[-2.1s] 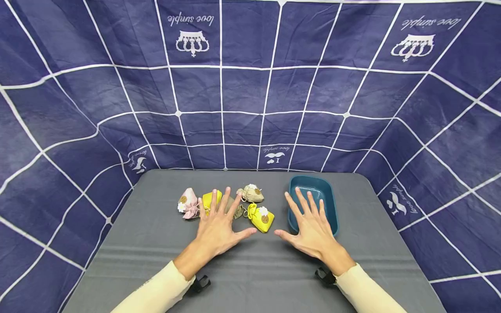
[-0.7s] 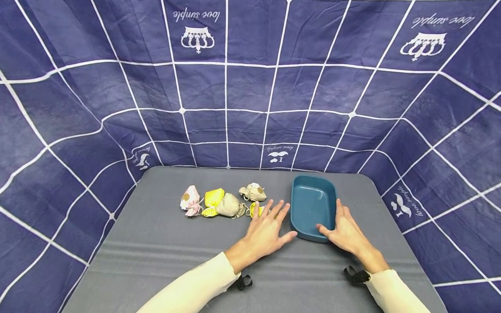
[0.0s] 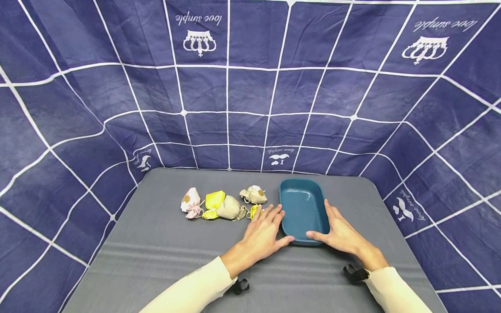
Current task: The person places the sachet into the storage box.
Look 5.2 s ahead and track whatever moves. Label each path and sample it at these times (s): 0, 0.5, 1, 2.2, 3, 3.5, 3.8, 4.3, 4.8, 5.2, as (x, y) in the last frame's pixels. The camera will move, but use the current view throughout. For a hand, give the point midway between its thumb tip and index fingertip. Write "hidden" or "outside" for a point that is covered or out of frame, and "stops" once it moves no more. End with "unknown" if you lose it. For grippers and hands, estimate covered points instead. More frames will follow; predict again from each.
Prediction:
teal storage box: (303, 210) (291, 211) stops
yellow sachet: (257, 212) (257, 212) (257, 212) (254, 226) (254, 225) (251, 220) (251, 215) (257, 206) (267, 200) (273, 194)
left hand: (286, 228) (274, 231) (268, 231) (253, 227) (253, 228) (248, 221) (249, 218) (253, 206) (264, 199) (273, 192)
right hand: (316, 219) (307, 223) (302, 222) stops

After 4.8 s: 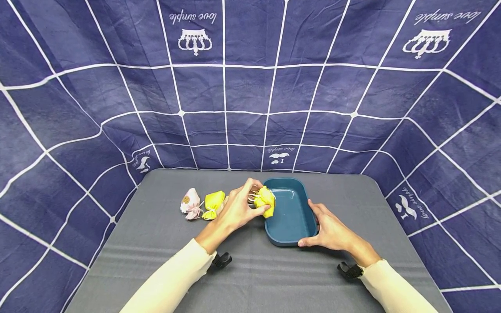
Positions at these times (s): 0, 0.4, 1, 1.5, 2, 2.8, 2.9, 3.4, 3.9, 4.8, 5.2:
yellow sachet: (265, 201) (272, 195) (284, 186) (291, 186) (295, 187) (294, 193) stops
left hand: (263, 199) (272, 192) (286, 183) (293, 183) (298, 184) (284, 186) (280, 186) (258, 189) (252, 193) (252, 195) (248, 191)

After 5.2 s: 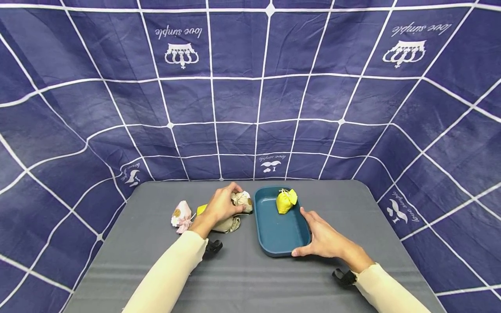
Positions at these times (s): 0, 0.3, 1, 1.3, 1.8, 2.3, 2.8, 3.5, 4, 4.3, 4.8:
beige sachet: (243, 201) (242, 197) (244, 188) (246, 187) (250, 188) (261, 190) (266, 191) (269, 202) stops
left hand: (240, 200) (238, 198) (242, 190) (244, 188) (247, 185) (260, 188) (266, 188) (264, 192) (247, 199) (236, 204) (228, 221)

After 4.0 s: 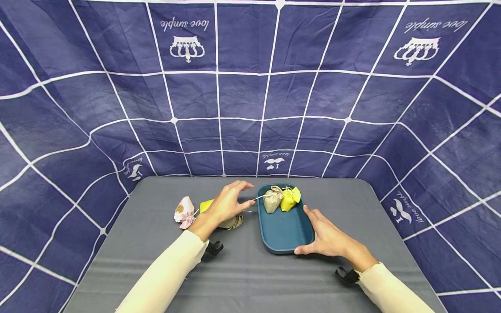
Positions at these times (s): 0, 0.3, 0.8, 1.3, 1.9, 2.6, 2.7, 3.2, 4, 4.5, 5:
beige sachet: (231, 222) (231, 222) (231, 222) (232, 220) (233, 221) (234, 217) (235, 216) (239, 212) (247, 207) (259, 206) (271, 206)
left hand: (251, 196) (240, 202) (232, 218) (229, 225) (231, 223) (233, 218) (234, 217) (237, 211) (247, 205) (259, 203) (270, 202)

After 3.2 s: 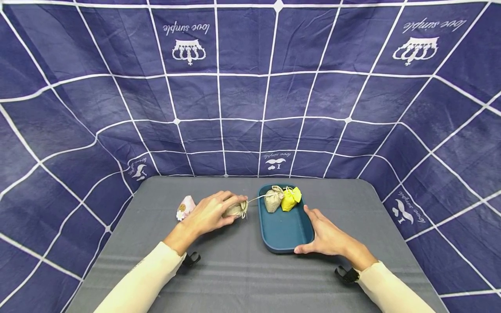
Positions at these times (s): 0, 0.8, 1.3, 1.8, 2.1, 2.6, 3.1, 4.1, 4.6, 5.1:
beige sachet: (236, 210) (244, 203) (254, 203) (265, 202) (270, 202) (280, 204) (287, 203) (293, 208) (293, 216) (292, 216)
left hand: (237, 210) (247, 204) (259, 202) (269, 201) (275, 202) (285, 203) (293, 202) (297, 206) (299, 209) (298, 210)

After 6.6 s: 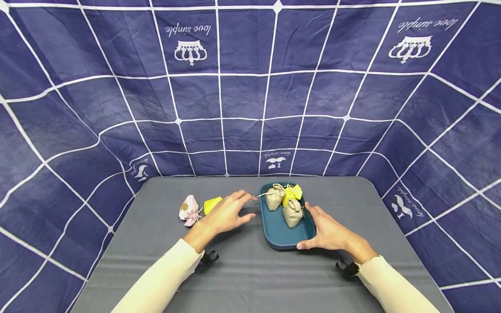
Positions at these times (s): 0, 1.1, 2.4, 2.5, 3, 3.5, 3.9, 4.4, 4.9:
pink sachet: (189, 210) (189, 210) (193, 208) (194, 207) (195, 206) (191, 205) (190, 205) (195, 202) (202, 202)
left hand: (253, 210) (199, 206) (191, 212) (191, 210) (194, 206) (191, 207) (190, 206) (195, 202) (204, 201)

